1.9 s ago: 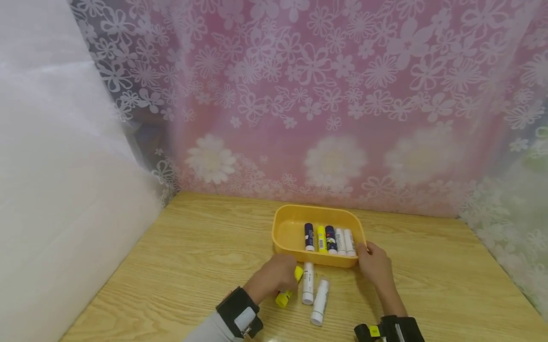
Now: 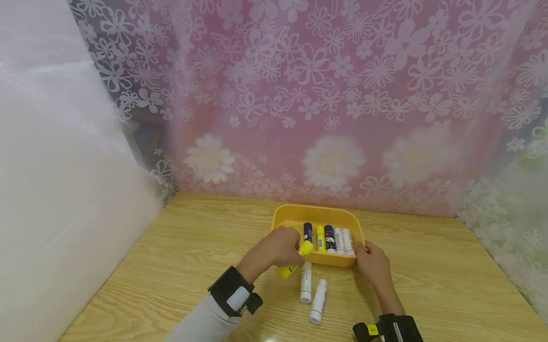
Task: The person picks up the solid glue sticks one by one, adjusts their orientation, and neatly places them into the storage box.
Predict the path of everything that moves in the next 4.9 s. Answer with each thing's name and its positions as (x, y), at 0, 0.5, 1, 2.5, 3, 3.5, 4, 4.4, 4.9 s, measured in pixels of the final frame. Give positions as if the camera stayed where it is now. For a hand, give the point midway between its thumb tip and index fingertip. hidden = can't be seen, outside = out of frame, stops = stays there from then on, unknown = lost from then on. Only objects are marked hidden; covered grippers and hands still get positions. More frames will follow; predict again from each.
yellow glue stick: (295, 259) (304, 234) (308, 217) (304, 234) stops
left hand: (303, 260) (310, 235) (315, 217) (309, 230) stops

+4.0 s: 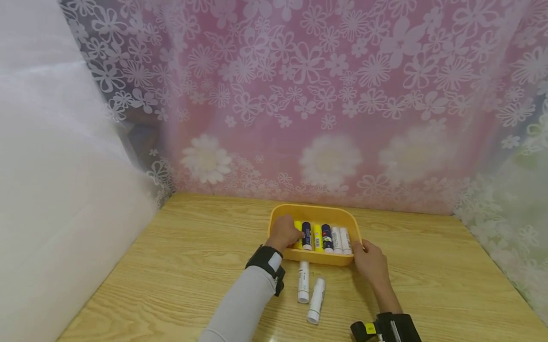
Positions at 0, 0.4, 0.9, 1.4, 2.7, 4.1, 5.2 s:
left hand: (304, 234) (304, 235) (304, 232) (304, 231) (326, 254) (313, 270) (309, 275)

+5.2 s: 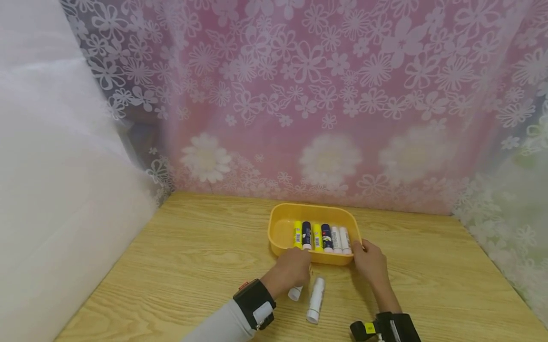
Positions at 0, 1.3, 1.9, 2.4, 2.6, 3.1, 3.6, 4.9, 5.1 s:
white glue stick: (300, 282) (298, 280) (296, 279) (294, 279) (297, 277) (300, 261) (303, 237) (293, 223) (292, 227)
left hand: (309, 275) (308, 275) (306, 275) (306, 274) (308, 274) (310, 260) (312, 236) (300, 211) (299, 218)

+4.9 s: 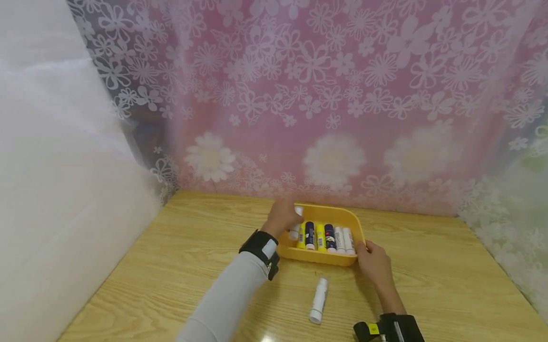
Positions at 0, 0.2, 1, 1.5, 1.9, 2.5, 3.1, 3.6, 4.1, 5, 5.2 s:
white glue stick: (296, 223) (295, 227) (295, 234) stops
left hand: (303, 211) (302, 218) (300, 229) (300, 230) (301, 231) (299, 231) (299, 230) (298, 231) (298, 230) (305, 223) (319, 229)

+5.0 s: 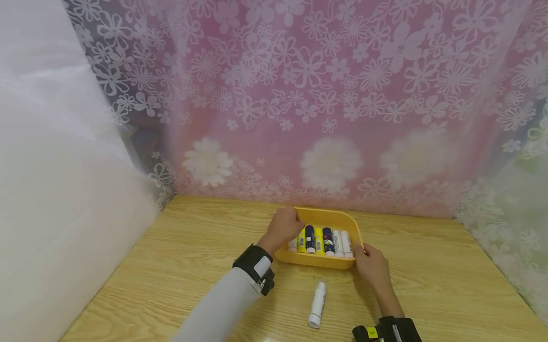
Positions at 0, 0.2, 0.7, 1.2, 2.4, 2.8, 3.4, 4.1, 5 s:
white glue stick: (318, 305) (318, 305) (318, 305) (318, 305) (318, 305) (316, 302) (311, 299) (310, 294) (310, 294)
left hand: (303, 226) (317, 232) (331, 248) (329, 260) (326, 287) (326, 294) (322, 293) (321, 289) (322, 288)

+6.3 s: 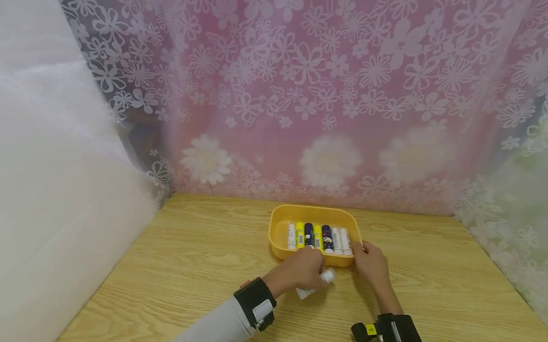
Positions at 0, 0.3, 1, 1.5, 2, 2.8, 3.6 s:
white glue stick: (315, 284) (317, 280) (318, 256) (304, 234) (290, 220) (287, 230) (288, 234)
left hand: (324, 283) (325, 280) (324, 254) (311, 233) (298, 217) (292, 226) (293, 231)

